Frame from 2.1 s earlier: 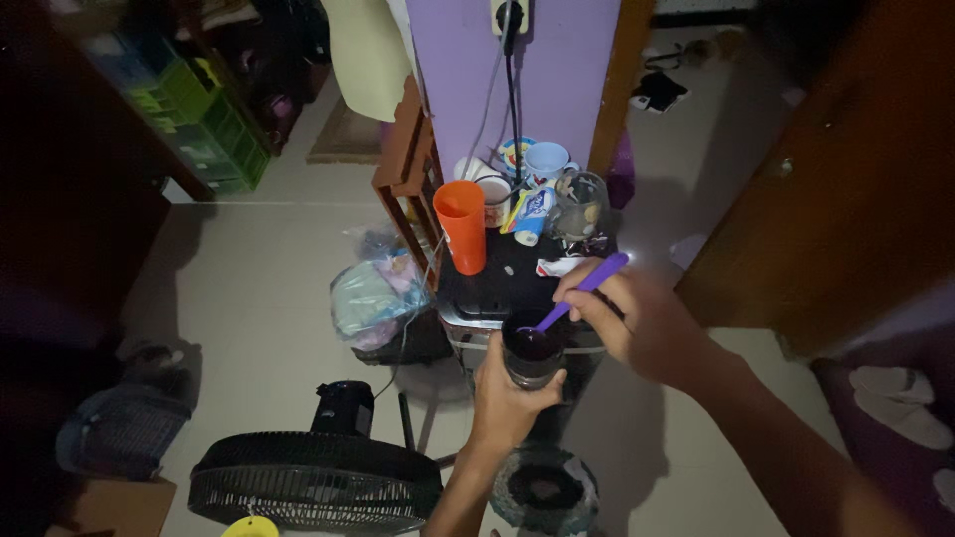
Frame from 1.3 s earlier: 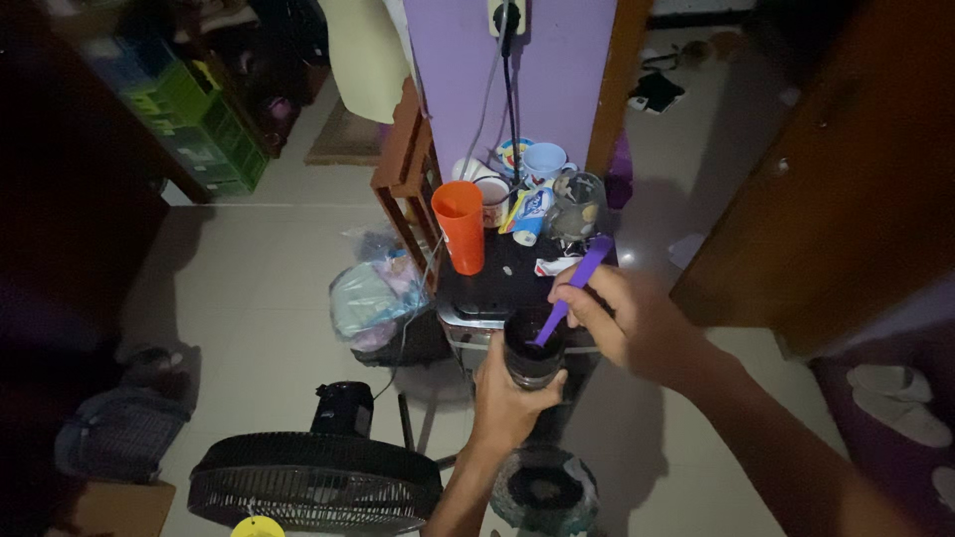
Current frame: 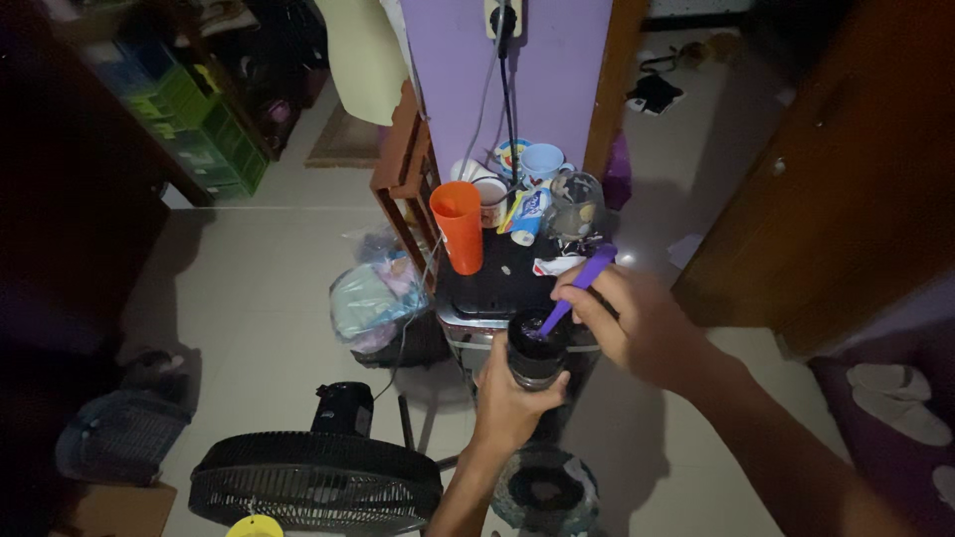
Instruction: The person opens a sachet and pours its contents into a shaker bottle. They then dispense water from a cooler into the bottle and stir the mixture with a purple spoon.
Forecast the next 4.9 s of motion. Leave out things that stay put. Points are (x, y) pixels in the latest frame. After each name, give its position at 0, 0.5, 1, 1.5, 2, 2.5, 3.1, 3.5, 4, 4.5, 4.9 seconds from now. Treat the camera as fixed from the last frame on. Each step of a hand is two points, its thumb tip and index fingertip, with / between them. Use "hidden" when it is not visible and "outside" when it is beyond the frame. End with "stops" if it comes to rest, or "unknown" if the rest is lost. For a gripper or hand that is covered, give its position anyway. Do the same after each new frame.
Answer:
long purple spoon: (575, 292) (572, 293) (566, 293) (568, 296) (572, 293) (573, 291) (585, 281) (605, 273) (587, 291) (586, 296) (609, 343)
left hand: (568, 378)/(529, 335) (566, 376)/(526, 330) (563, 377)/(526, 334) (563, 378)/(525, 335) (564, 377)/(526, 335) (565, 378)/(526, 331) (564, 377)/(523, 327) (566, 377)/(526, 328) (566, 376)/(531, 334) (564, 377)/(510, 312) (560, 384)/(520, 317)
right hand: (568, 312)/(562, 290) (565, 302)/(560, 293) (562, 304)/(556, 295) (559, 308)/(556, 295) (566, 298)/(560, 297) (569, 294)/(562, 298) (583, 278)/(572, 289) (612, 266)/(601, 270) (586, 296)/(578, 292) (581, 302)/(578, 296) (541, 379)/(549, 301)

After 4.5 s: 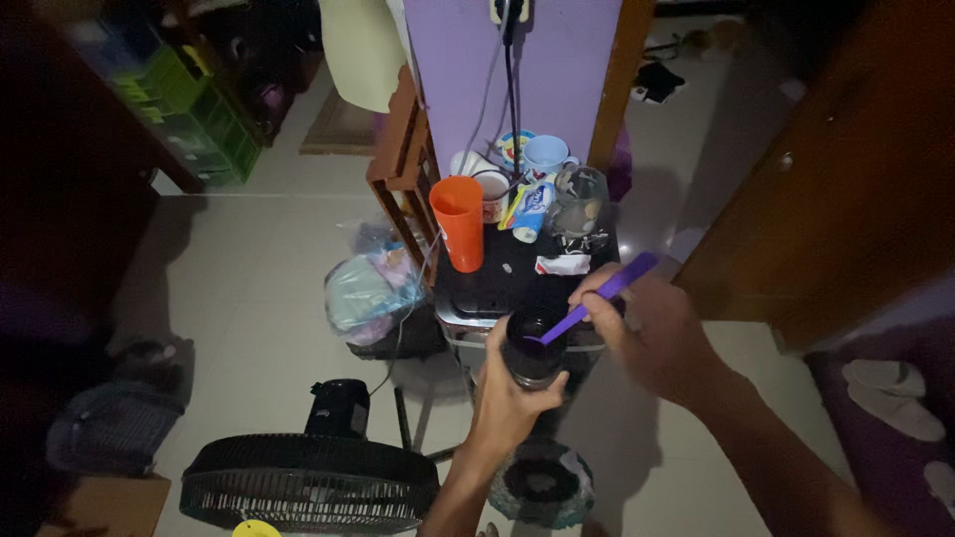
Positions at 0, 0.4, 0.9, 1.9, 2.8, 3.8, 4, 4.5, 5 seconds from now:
clear shaker bottle with black top: (533, 352) (539, 353) (540, 356) (525, 245) (527, 225) (530, 234) (531, 234) (543, 181) (540, 185)
long purple spoon: (594, 300) (616, 348) (613, 344) (579, 220) (575, 203) (583, 204) (583, 203) (629, 76) (617, 40)
left hand: (567, 380)/(513, 313) (563, 388)/(522, 317) (573, 386)/(526, 316) (551, 276)/(510, 247) (555, 249)/(510, 227) (549, 269)/(511, 231) (551, 269)/(512, 231) (568, 231)/(526, 180) (566, 236)/(530, 188)
right hand: (589, 306)/(586, 299) (546, 386)/(555, 304) (549, 383)/(550, 303) (529, 258)/(529, 198) (534, 237)/(528, 177) (553, 232)/(555, 177) (557, 239)/(558, 176) (571, 165)/(573, 121) (566, 158)/(564, 125)

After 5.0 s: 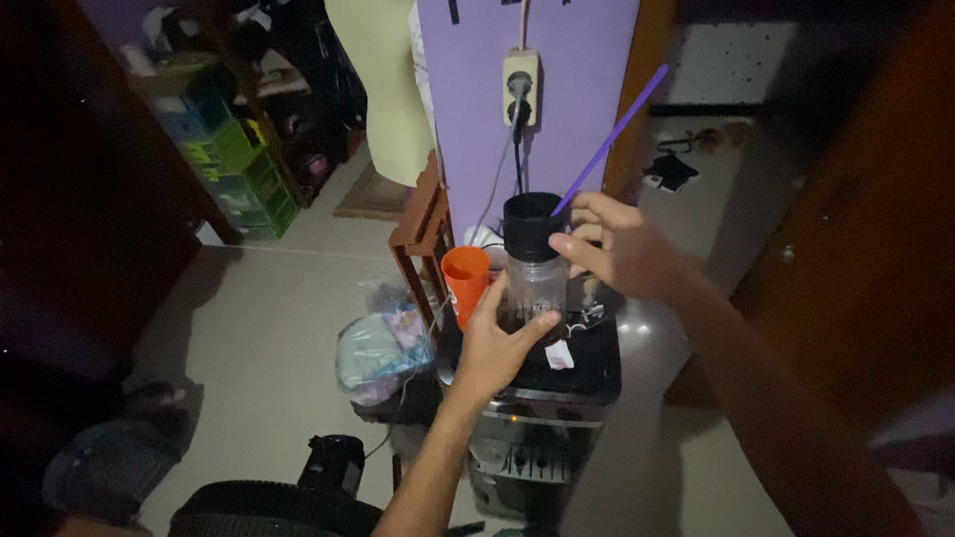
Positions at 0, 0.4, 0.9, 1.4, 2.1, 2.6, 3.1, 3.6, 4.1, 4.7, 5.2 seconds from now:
clear shaker bottle with black top: (534, 265) (531, 262) (535, 260) (531, 257) (538, 252) (553, 242) (543, 250) (530, 289) (527, 297) stops
long purple spoon: (606, 148) (561, 128) (565, 120) (564, 115) (571, 110) (592, 94) (586, 110) (570, 196) (561, 224) (554, 228) (566, 239)
left hand: (556, 315)/(526, 267) (551, 315)/(524, 263) (551, 312)/(529, 256) (549, 312)/(525, 255) (557, 315)/(520, 243) (566, 349)/(504, 258) (543, 345)/(499, 275) (492, 326)/(482, 303) (511, 339)/(496, 310) (537, 321)/(493, 280) (542, 308)/(498, 264)
right hand: (558, 244)/(560, 213) (559, 237)/(548, 196) (562, 230)/(554, 190) (556, 256)/(561, 181) (545, 278)/(565, 175) (558, 261)/(577, 165) (552, 270)/(569, 178) (527, 312)/(558, 238) (522, 322)/(553, 256) (523, 325)/(541, 264) (533, 328)/(538, 288)

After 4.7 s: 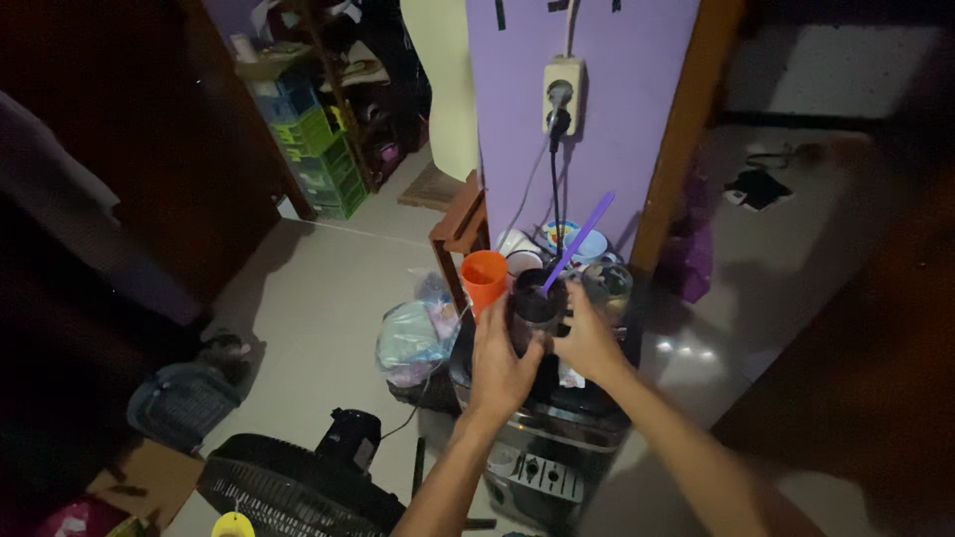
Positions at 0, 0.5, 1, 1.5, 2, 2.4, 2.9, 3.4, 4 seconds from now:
clear shaker bottle with black top: (537, 313) (535, 309) (536, 307) (537, 298) stops
long purple spoon: (576, 245) (587, 257) (601, 260) (595, 251) (595, 251) (596, 251) (583, 250) (576, 254) (586, 245)
left hand: (540, 337)/(501, 290) (544, 325)/(507, 275) (535, 321)/(506, 267) (526, 319)/(496, 274) (534, 307)/(506, 256) (547, 307)/(520, 248) stops
right hand: (532, 338)/(560, 279) (542, 343)/(554, 303) (541, 340)/(560, 314) (543, 333)/(554, 305) (546, 342)/(568, 288) (586, 277)/(601, 248) (571, 253)/(573, 248) (578, 260)/(574, 250) (582, 251)/(580, 238)

